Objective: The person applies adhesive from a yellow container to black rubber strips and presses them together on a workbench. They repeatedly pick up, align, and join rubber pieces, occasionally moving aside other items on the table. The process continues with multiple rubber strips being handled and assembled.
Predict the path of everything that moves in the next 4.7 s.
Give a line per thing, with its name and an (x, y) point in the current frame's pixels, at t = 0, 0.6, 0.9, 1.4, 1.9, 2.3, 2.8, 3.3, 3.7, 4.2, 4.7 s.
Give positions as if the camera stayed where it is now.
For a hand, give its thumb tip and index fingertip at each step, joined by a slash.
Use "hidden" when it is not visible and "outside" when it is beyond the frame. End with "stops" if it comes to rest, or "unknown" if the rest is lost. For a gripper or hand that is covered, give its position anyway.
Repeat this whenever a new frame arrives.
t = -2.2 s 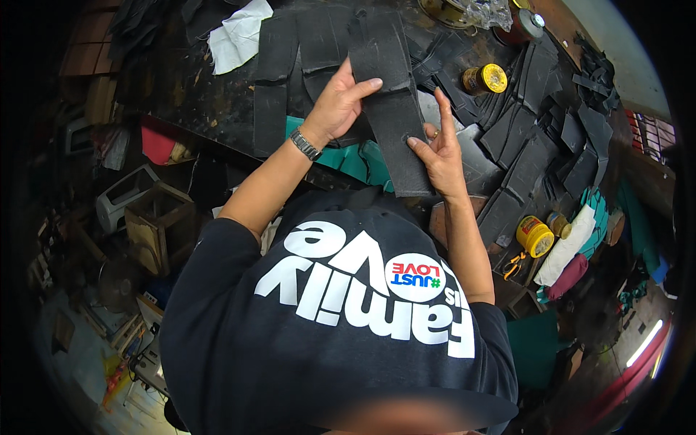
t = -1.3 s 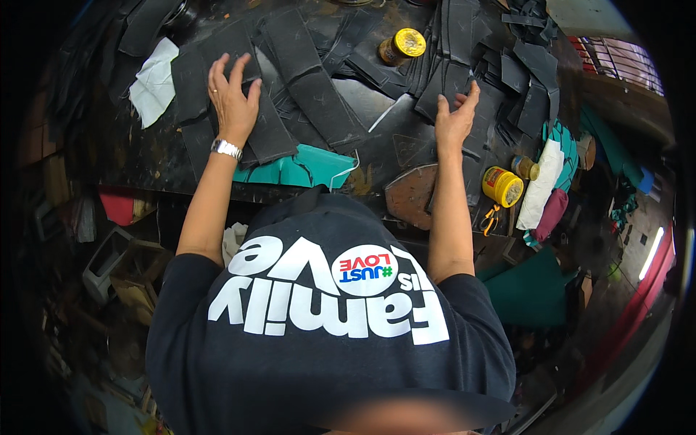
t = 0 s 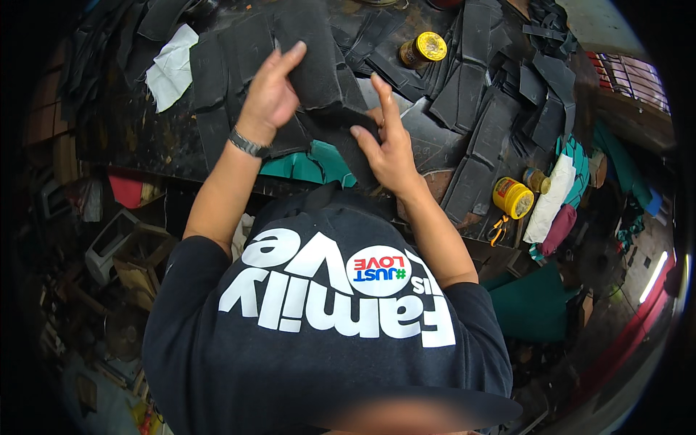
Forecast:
black rubber strip: (324, 104) (332, 81) (332, 81) (332, 81) hidden hidden hidden hidden hidden hidden hidden
black rubber strip: (470, 65) (470, 65) (471, 63) (389, 56) (332, 67) (330, 62) stops
black rubber strip: hidden hidden hidden hidden (471, 62) (474, 62) (354, 126) (265, 78) stops
black rubber strip: hidden hidden hidden hidden hidden hidden (472, 64) (472, 64) (472, 64) (474, 61) (396, 102)
left hand: (294, 47)/(318, 46) (349, 84)/(337, 43) (355, 95)/(345, 51) (352, 48)/(367, 33) (321, 42)/(311, 25) (330, 49)/(325, 31) (308, 35)/(362, 33) (258, 50)/(242, 29) (273, 46)/(264, 28) (359, 94)/(366, 80) (393, 71)/(394, 65)
right hand: (356, 131)/(374, 80) (450, 87)/(483, 72) (467, 88)/(496, 79) (393, 116)/(403, 72) (444, 94)/(477, 83) (455, 92)/(489, 83) (374, 142)/(384, 77) (323, 112)/(333, 66) (452, 94)/(489, 89) (462, 91)/(498, 80) (415, 133)/(444, 104)

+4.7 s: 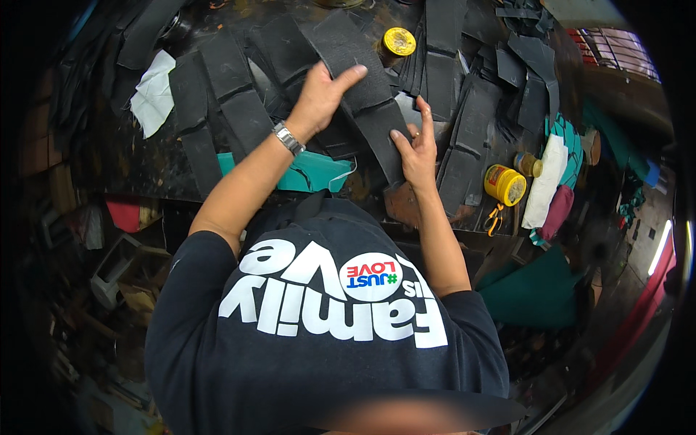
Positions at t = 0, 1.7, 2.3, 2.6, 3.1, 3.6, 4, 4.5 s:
black rubber strip: (368, 102) (371, 85) stops
black rubber strip: (442, 52) (458, 105) (466, 160) (443, 189) stops
black rubber strip: hidden hidden (445, 51) (445, 51) (457, 42) (267, 95) (191, 128) (197, 124)
left hand: (362, 71)/(363, 66) (442, 101)/(427, 76) (446, 178)/(456, 165) (427, 147)/(432, 136) (408, 136)/(407, 139) (260, 66)/(255, 42) (196, 112)/(187, 97) (205, 108)/(175, 98)
right hand: (394, 131)/(420, 98) (459, 144)/(489, 119) (471, 177)/(502, 166) (443, 94)/(469, 82) (454, 87)/(482, 70) (323, 150)/(320, 100) (265, 181)/(239, 135) (439, 82)/(471, 70)

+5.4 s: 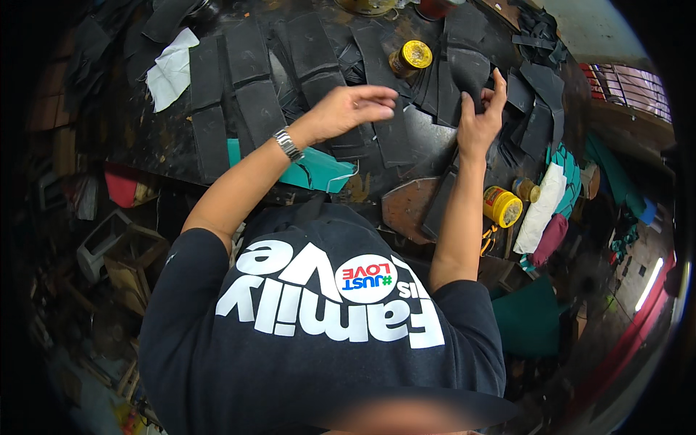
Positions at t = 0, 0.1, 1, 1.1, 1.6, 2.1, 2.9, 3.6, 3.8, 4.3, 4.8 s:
black rubber strip: (467, 52) (464, 53) (406, 95) (406, 95) (406, 95) hidden hidden hidden hidden hidden hidden
black rubber strip: hidden hidden (453, 61) (453, 61) (460, 56) (382, 100) stops
black rubber strip: hidden hidden hidden hidden hidden (454, 55) (454, 55) (435, 99) (402, 89) (211, 94) (214, 96)
left hand: (376, 103)/(384, 92) (396, 112)/(405, 108) (383, 68)/(373, 23) (381, 72)/(375, 30) (417, 102)/(419, 88) (372, 65)/(360, 36) (396, 130)/(407, 114) (435, 109)/(439, 91) (402, 87)/(405, 67) (199, 77)/(197, 62) (221, 75)/(210, 60)
right hand: (461, 97)/(491, 75) (459, 104)/(495, 80) (440, 98)/(468, 84) (440, 97)/(471, 83) (460, 95)/(480, 68) (393, 140)/(422, 107) (440, 96)/(466, 80) (436, 158)/(470, 124) (415, 165)/(445, 119) (262, 169)/(245, 122) (437, 97)/(469, 90)

